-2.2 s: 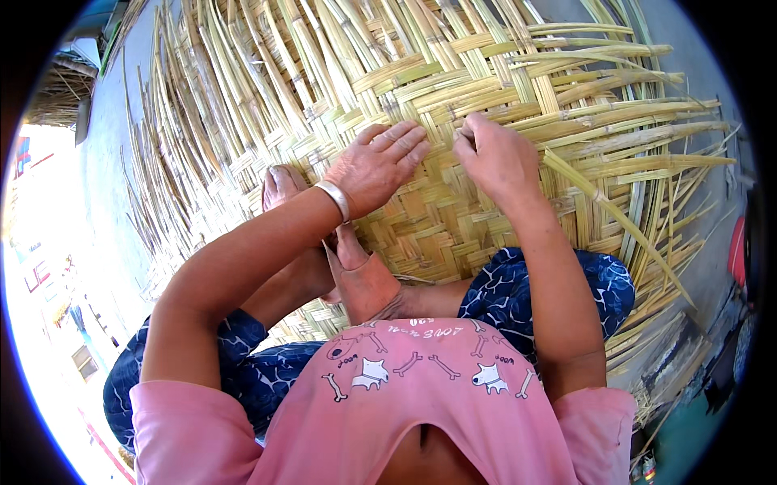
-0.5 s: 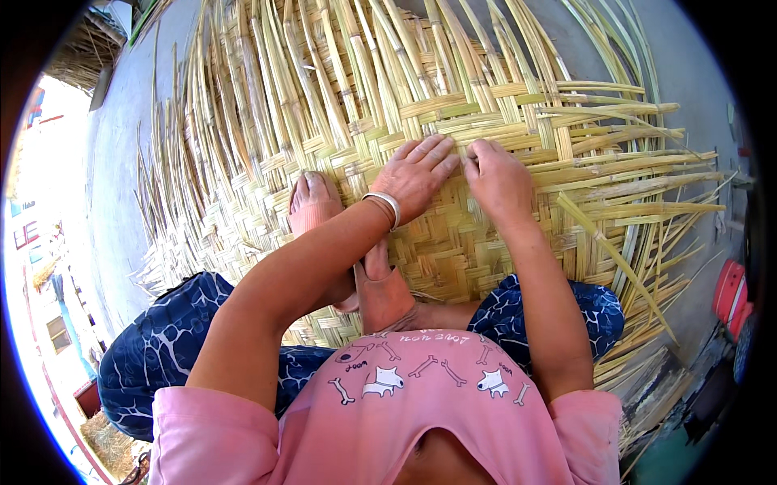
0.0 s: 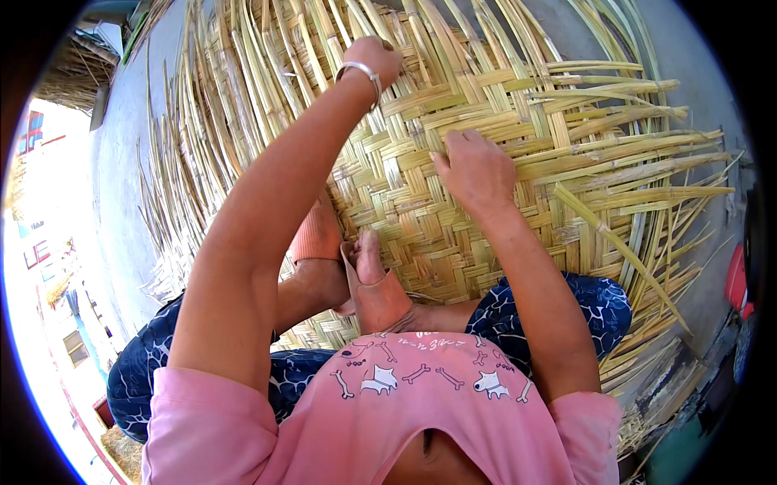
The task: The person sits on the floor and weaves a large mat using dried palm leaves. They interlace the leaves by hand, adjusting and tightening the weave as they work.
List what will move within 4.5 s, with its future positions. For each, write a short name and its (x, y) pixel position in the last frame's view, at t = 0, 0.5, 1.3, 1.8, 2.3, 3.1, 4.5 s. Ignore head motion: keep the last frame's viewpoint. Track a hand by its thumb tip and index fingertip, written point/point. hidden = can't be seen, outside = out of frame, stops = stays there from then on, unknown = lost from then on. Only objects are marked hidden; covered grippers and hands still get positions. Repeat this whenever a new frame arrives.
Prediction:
left hand: (397, 52)/(388, 55) (393, 34)/(383, 37) (402, 10)/(399, 21) (404, 50)/(393, 44) (422, 82)/(396, 57) (514, 102)/(485, 67) (484, 90)/(472, 70)
right hand: (439, 157)/(453, 147) (443, 153)/(451, 145) (443, 155)/(452, 149) (447, 153)/(455, 146) (450, 151)/(453, 146) (541, 133)/(542, 115) (535, 137)/(537, 126)

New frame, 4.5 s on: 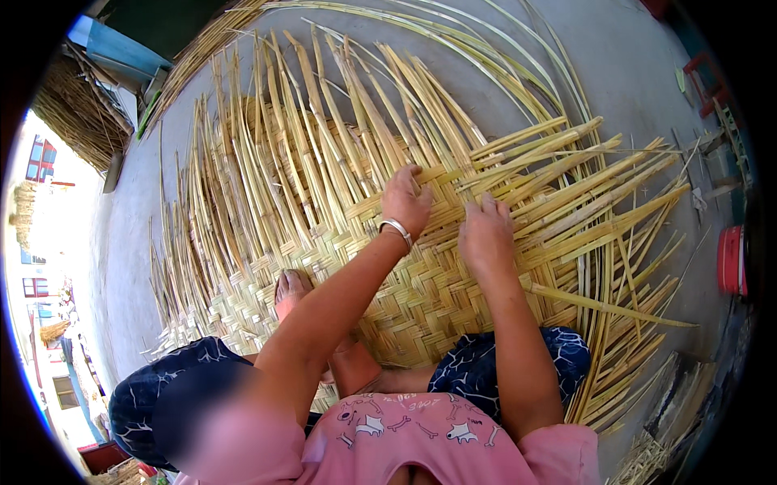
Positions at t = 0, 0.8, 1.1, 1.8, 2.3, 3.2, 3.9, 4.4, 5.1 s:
long pale yellow palm leaf strip: hidden hidden hidden hidden hidden (411, 118) (380, 94) (356, 34) (627, 171)
left hand: (426, 186)/(416, 170) (441, 159)/(433, 151) (454, 184)/(444, 173) (457, 185)/(443, 171) (448, 225)/(433, 188) (422, 140)/(415, 127) (395, 94)/(389, 97) outside (552, 154)/(533, 164)
right hand: (469, 217)/(471, 207) (447, 231)/(449, 210) (436, 234)/(439, 218) (494, 182)/(501, 170) (517, 174)/(520, 165) (481, 191)/(483, 188) (475, 195)/(476, 192) (475, 193)/(476, 189) (619, 169)/(599, 139)

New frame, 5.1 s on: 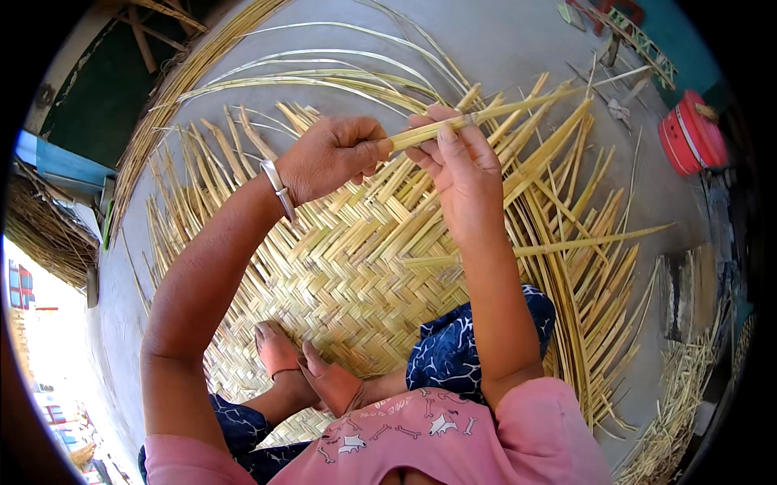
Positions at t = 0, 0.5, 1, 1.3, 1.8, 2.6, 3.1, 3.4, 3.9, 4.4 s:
long pale yellow palm leaf strip: (467, 120) (549, 153) (506, 130) (463, 127) (456, 133) (462, 155) (437, 142) (434, 147) (432, 131) (426, 123)
left hand: (391, 143)/(385, 158) (394, 124)/(387, 128) (392, 120)/(386, 122) (273, 57)/(253, 41) (353, 254)/(329, 232) (357, 255)/(335, 232) unknown
right hand: (452, 123)/(431, 109) (423, 135)/(407, 125) (437, 127)/(427, 114) (388, 153)/(376, 153) (379, 189)/(381, 192) (382, 198)/(384, 195) (382, 190)/(388, 197) (403, 168)/(404, 177) (394, 173)/(396, 181) (390, 174)/(393, 183)

